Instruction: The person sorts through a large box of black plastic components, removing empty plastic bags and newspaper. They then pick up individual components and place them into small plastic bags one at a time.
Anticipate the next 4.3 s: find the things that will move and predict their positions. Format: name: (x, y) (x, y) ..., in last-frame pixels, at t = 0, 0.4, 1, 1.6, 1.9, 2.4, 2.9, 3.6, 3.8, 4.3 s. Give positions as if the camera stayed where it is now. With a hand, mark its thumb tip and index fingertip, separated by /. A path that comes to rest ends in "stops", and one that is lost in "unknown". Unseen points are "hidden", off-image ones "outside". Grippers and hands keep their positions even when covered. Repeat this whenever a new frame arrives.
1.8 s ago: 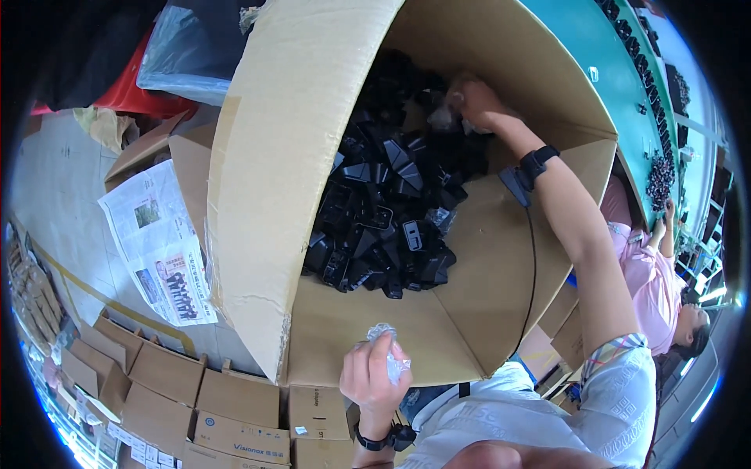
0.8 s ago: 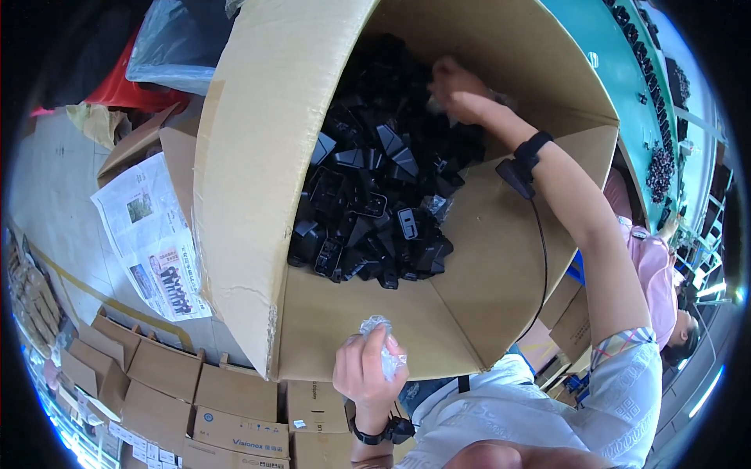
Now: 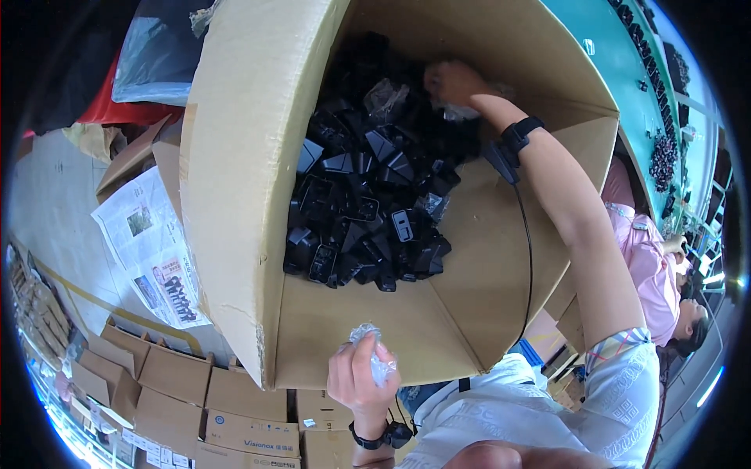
bunch of clear plastic bags: (461, 110) (429, 108) (460, 102) (472, 99) (483, 92) (449, 108) (443, 133) (427, 128) (451, 123) (428, 140)
right hand: (427, 100)/(429, 91) (390, 88)/(389, 84) (424, 96)/(423, 86) (441, 103)/(438, 97) (429, 103)/(432, 93) (412, 81)/(414, 80) (384, 128)/(392, 115) (382, 125)/(380, 123) (404, 110)/(402, 105) (387, 125)/(390, 120)

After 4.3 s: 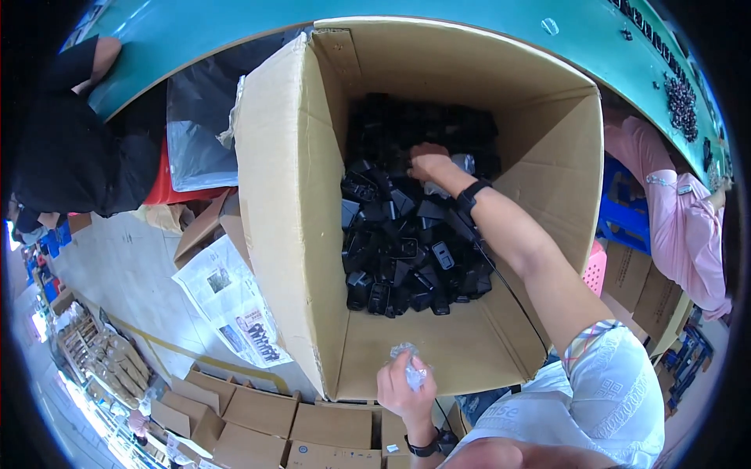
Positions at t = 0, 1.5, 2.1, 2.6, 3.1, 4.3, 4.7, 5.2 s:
small wad of clear plastic bags: (411, 366) (417, 359) (412, 362) (420, 366) (371, 347) hidden hidden hidden
bunch of clear plastic bags: (453, 171) (414, 176) (432, 151) (435, 182) (350, 328) hidden hidden hidden
left hand: (413, 358)/(406, 352) (418, 353)/(411, 347) (415, 357)/(409, 350) (418, 359)/(412, 357) (363, 339)/(354, 308) (298, 295)/(294, 293) (293, 321)/(288, 316) (388, 358)/(383, 336)
right hand: (413, 168)/(416, 162) (399, 164)/(395, 159) (438, 123)/(430, 122) (405, 171)/(400, 170) (369, 336)/(366, 322) (493, 276)/(496, 246) (468, 248)/(474, 237) (455, 240)/(462, 250)

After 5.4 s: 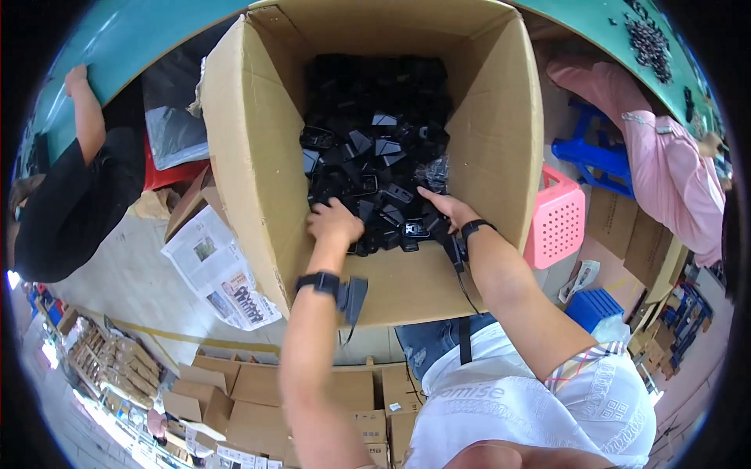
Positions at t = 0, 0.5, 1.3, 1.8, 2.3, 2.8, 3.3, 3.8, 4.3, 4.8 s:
heap of black plastic components: (375, 170) (378, 161) (376, 157) (376, 160) (364, 162) (371, 163) (369, 167) (379, 155) (372, 142) (372, 150)
left hand: (355, 222)/(330, 205) (355, 214)/(333, 213) (323, 140)/(323, 137) (347, 211)/(323, 218) (349, 219)/(339, 224) (360, 215)/(364, 223) (382, 212)/(389, 218) (372, 178)/(391, 185) (376, 194)/(382, 202) (383, 233)/(373, 233)
right hand: (413, 191)/(428, 203) (411, 199)/(401, 221) (427, 108)/(414, 114) (422, 179)/(437, 186) (406, 196)/(423, 192) (401, 206)/(424, 197) (400, 210)/(419, 217) (414, 184)/(399, 181) (430, 178)/(430, 183) (429, 225)/(433, 227)

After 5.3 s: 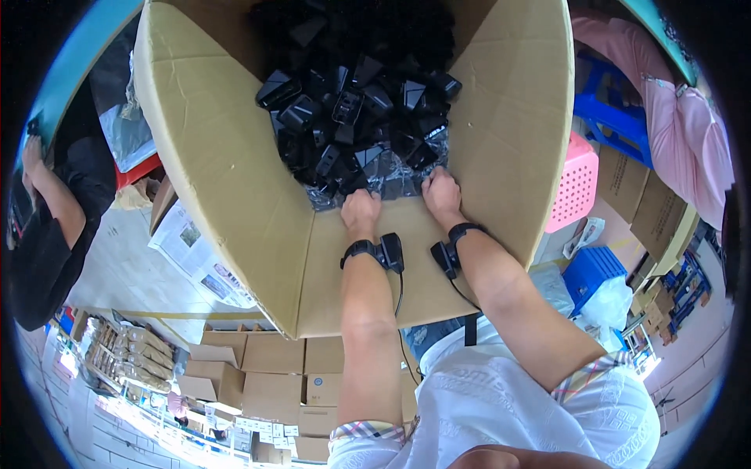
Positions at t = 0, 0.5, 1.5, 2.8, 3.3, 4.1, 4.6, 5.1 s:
crumpled clear plastic bag: hidden hidden (403, 178) (403, 187) (390, 179) (386, 202) (274, 312) (281, 296)
bunch of clear plastic bags: hidden hidden hidden (437, 176) (431, 193) (422, 209) (419, 199) (433, 205)
left hand: (376, 195)/(366, 197) (383, 181)/(368, 182) (411, 184)/(398, 172) (401, 185)/(398, 184) (379, 194)/(380, 181) (374, 196)/(377, 187) (270, 320)/(261, 311) (280, 299)/(274, 302)
right hand: (427, 182)/(434, 178) (428, 172)/(431, 170) (433, 197)/(447, 186) (433, 174)/(440, 174) (422, 171)/(435, 165) (400, 174)/(400, 173) (403, 170)/(408, 171) (422, 171)/(420, 171)

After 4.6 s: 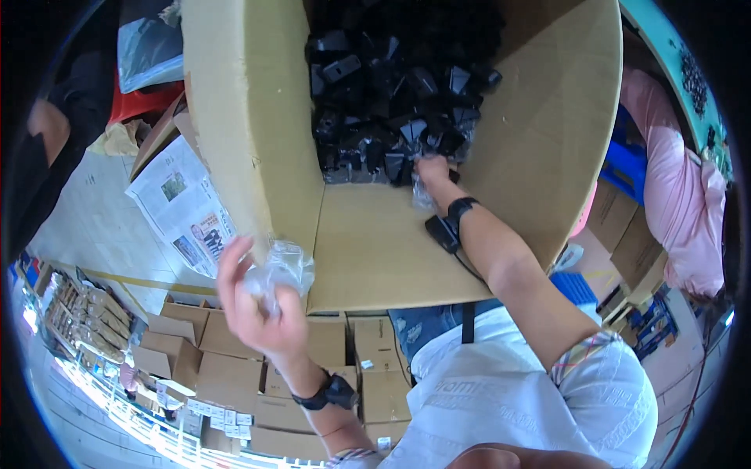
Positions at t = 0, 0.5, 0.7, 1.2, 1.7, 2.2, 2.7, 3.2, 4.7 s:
crumpled clear plastic bag: (283, 271) (289, 255) (291, 253) stops
bunch of clear plastic bags: (422, 192) (438, 198) (444, 196) (459, 196) (450, 189) (417, 187) (420, 192) (440, 179) (386, 184)
left hand: (275, 281)/(267, 267) (287, 258)/(279, 261) (288, 257)/(279, 261) (291, 257)/(283, 266) stops
right hand: (412, 160)/(416, 163) (434, 163)/(432, 163) (440, 160)/(442, 163) (430, 165)/(438, 156) (434, 160)/(447, 160) (400, 162)/(404, 161) (398, 170)/(405, 170) (433, 166)/(441, 165) (376, 162)/(385, 159)

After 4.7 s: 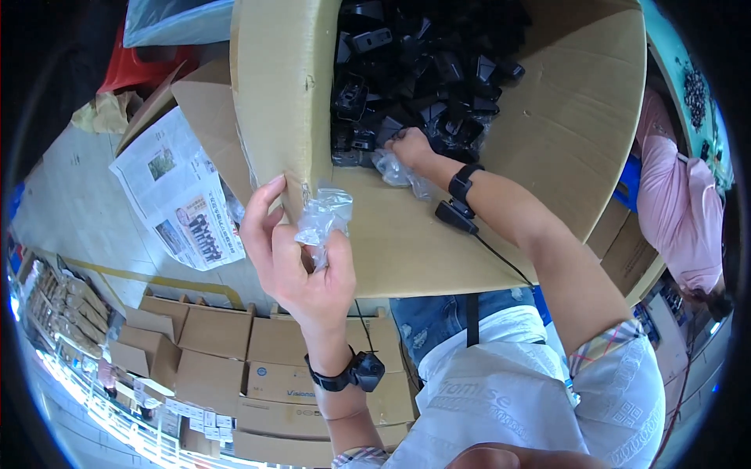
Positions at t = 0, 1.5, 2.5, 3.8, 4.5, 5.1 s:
crumpled clear plastic bag: (324, 219) (317, 220) (323, 221) (394, 215) (391, 278) (381, 245)
bunch of clear plastic bags: (398, 171) (384, 164) (450, 188) (448, 185) (371, 180) (368, 176)
left hand: (321, 226)/(308, 235) (314, 233)/(306, 217) (320, 226)/(310, 230) (392, 230)/(383, 246) (374, 261)/(365, 291) (369, 245)/(371, 275)
right hand: (389, 147)/(398, 145) (375, 145)/(385, 143) (440, 161)/(451, 160) (434, 153)/(430, 147) (350, 151)/(360, 147) (365, 149)/(369, 147)

